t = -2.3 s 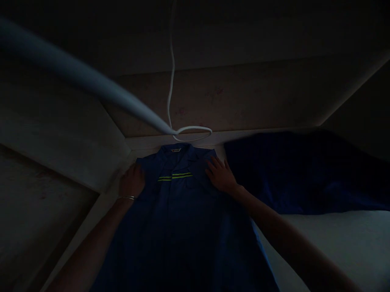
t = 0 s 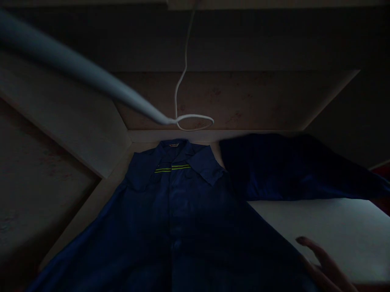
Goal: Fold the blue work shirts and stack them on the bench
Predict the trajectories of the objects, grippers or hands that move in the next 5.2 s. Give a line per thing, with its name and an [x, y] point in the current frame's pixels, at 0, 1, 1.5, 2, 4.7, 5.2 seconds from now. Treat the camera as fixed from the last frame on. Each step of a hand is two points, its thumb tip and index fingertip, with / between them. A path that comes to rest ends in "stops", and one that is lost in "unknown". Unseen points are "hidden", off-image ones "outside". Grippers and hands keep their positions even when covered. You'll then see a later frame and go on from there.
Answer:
blue work shirt with thin yellow stripes: [174, 217] [179, 182] [173, 190] [170, 203] [165, 200] [239, 158]

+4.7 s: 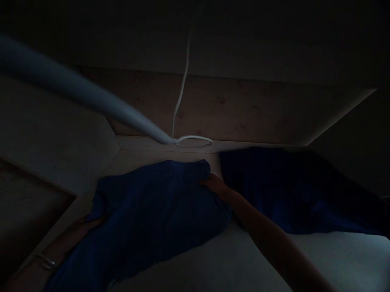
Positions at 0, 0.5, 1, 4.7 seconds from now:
blue work shirt with thin yellow stripes: [155, 219] [249, 174] [287, 195] [261, 256]
left hand: [107, 210]/[109, 216] [194, 165]/[185, 156] [236, 181]/[225, 172] [223, 209]/[210, 191]

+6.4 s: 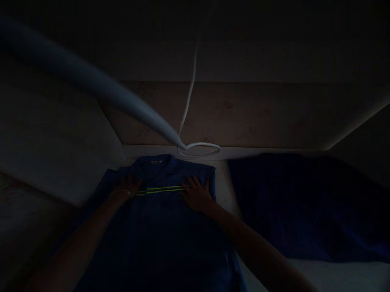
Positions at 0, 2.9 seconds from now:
blue work shirt with thin yellow stripes: [161, 227] [135, 245]
left hand: [144, 186]/[140, 180] [107, 175]/[117, 173]
right hand: [180, 193]/[180, 184] outside/[195, 289]

